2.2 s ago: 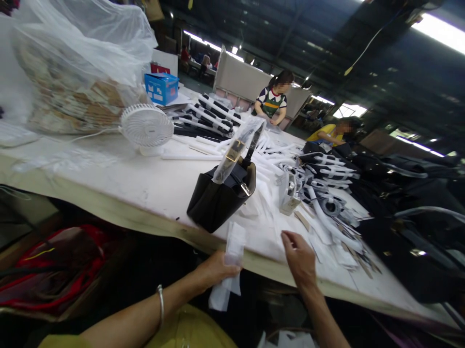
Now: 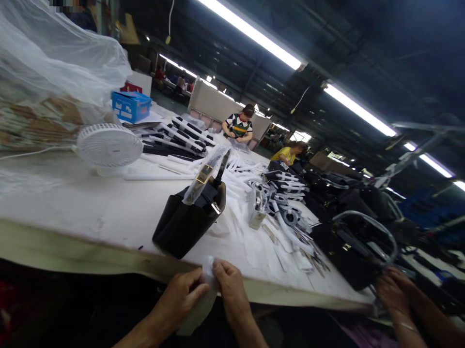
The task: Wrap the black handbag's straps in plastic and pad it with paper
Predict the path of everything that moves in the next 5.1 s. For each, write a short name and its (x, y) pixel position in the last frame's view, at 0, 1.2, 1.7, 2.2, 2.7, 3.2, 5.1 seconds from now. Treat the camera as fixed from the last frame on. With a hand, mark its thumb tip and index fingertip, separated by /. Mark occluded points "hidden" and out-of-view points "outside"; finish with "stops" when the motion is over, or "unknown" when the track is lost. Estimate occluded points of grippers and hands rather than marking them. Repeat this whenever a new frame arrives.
clear plastic sleeve: (203, 290) (172, 293) (167, 290) (165, 291) (132, 319) (138, 308) (122, 263)
clear plastic sleeve: hidden (244, 304) (221, 315) (198, 326) (180, 347) (171, 343) (160, 293)
left hand: (208, 285)/(204, 291) (184, 272)/(181, 276) (181, 267)/(178, 271) (170, 282)/(167, 287) (150, 293)/(153, 295) (149, 295)/(145, 299) (119, 265)/(120, 273)
right hand: (214, 261)/(208, 267) (239, 249)/(237, 249) unknown

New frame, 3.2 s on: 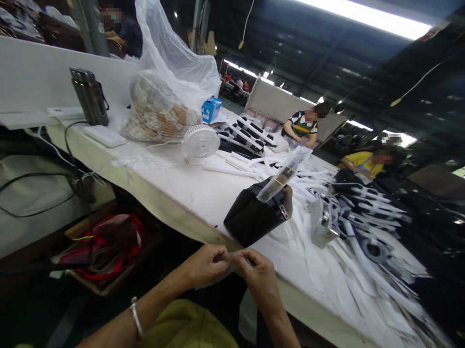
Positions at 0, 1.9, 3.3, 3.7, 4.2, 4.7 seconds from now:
clear plastic sleeve: (220, 272) (211, 233) (211, 267) (228, 246) (240, 223) (242, 224)
clear plastic sleeve: (248, 314) (239, 269) (243, 282) (258, 269) (260, 272) (251, 262)
left hand: (227, 266)/(224, 267) (211, 234)/(207, 239) (231, 225)/(227, 232) (247, 206)/(244, 212) (255, 189)/(255, 191) (253, 201)/(251, 205)
right hand: (235, 255)/(232, 260) (241, 224)/(241, 229) (245, 218)/(245, 226) (269, 211)/(265, 215) (260, 215)/(257, 220) (265, 202)/(259, 209)

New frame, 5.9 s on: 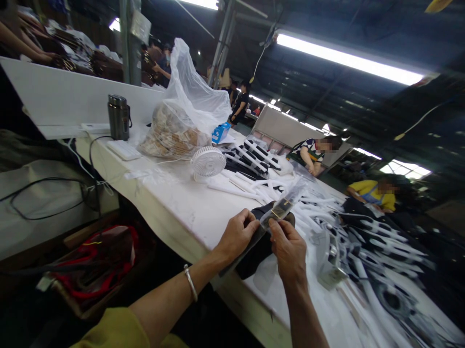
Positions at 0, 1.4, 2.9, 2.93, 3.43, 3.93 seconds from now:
clear plastic sleeve: (240, 255) (252, 245) (244, 244) (243, 244) (239, 252) (238, 266)
clear plastic sleeve: (264, 278) (250, 294) (250, 284) (250, 284) (256, 291) (256, 285)
left hand: (257, 222)/(253, 228) (256, 241)/(261, 233) (219, 256)/(227, 261) (219, 256)/(227, 261) (240, 232)/(240, 242) (262, 230)/(258, 246)
right hand: (272, 220)/(270, 221) (263, 228)/(258, 232) (266, 224)/(261, 225) (266, 224)/(261, 225) (261, 226)/(255, 230) (263, 226)/(258, 232)

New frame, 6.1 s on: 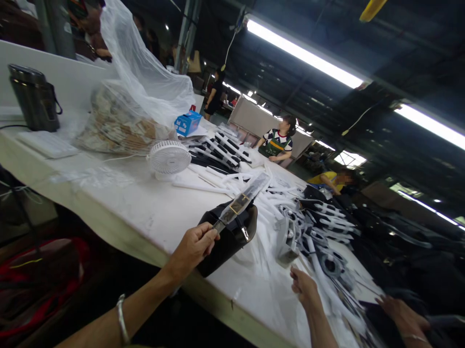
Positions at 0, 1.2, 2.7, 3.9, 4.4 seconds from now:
black handbag: (227, 235) (202, 240) (212, 231) stops
clear plastic sleeve: (211, 235) hidden (208, 244) (209, 236) (207, 238)
clear plastic sleeve: hidden (206, 274) (223, 285) (220, 281) (223, 278)
left hand: (220, 229)/(218, 241) (218, 237)/(218, 247) (210, 225)/(213, 249) (208, 230)/(208, 231) (208, 223)/(208, 237)
right hand: (292, 265)/(293, 275) (191, 228)/(196, 231) (213, 238)/(220, 248) (218, 237)/(220, 236) (217, 237)/(220, 236)

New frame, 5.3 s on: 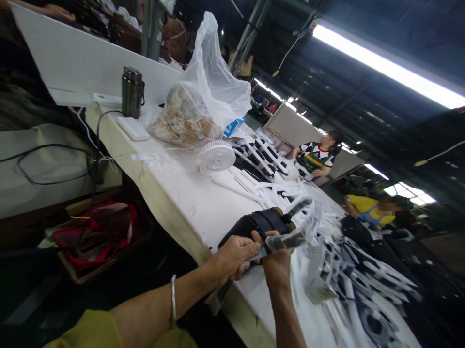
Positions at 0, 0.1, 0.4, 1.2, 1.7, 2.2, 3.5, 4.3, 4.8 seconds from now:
clear plastic sleeve: (236, 270) (236, 262) (252, 243) (253, 248) (251, 242) (251, 244) (258, 247) (255, 252) (249, 253)
clear plastic sleeve: (265, 296) (264, 297) (264, 299) (241, 301) (255, 297) (251, 284) hidden (256, 288) (275, 296)
left hand: (260, 237)/(254, 256) (257, 232)/(252, 251) (257, 232)/(249, 247) (255, 248)/(263, 245) (254, 243)/(252, 247) (256, 246)/(252, 251) (263, 248)/(260, 258) (257, 255)/(252, 270) (235, 266)/(230, 276)
right hand: (255, 233)/(261, 243) (259, 237)/(263, 245) (268, 254)/(268, 255) (276, 237)/(252, 237) (260, 248)/(256, 244) (260, 242)/(258, 247) unknown

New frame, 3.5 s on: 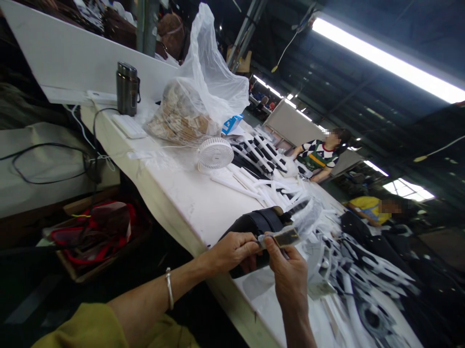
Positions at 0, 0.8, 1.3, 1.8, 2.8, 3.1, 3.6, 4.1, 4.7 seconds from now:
black handbag: (254, 238) (253, 238) (255, 240) (251, 240) (255, 229) (257, 227) (262, 228) stops
clear plastic sleeve: (256, 245) (253, 250) (248, 250) (231, 252) hidden hidden hidden hidden hidden
clear plastic sleeve: hidden (254, 286) (273, 293) (295, 292) hidden hidden (248, 292) (245, 276) (223, 303)
left hand: (261, 246)/(258, 256) (255, 253)/(250, 267) (233, 263)/(228, 274) (200, 311)/(207, 303) (233, 220)/(234, 211) (234, 211)/(239, 201) (257, 265)/(256, 264) (248, 281)/(241, 286) (254, 282)/(243, 279)

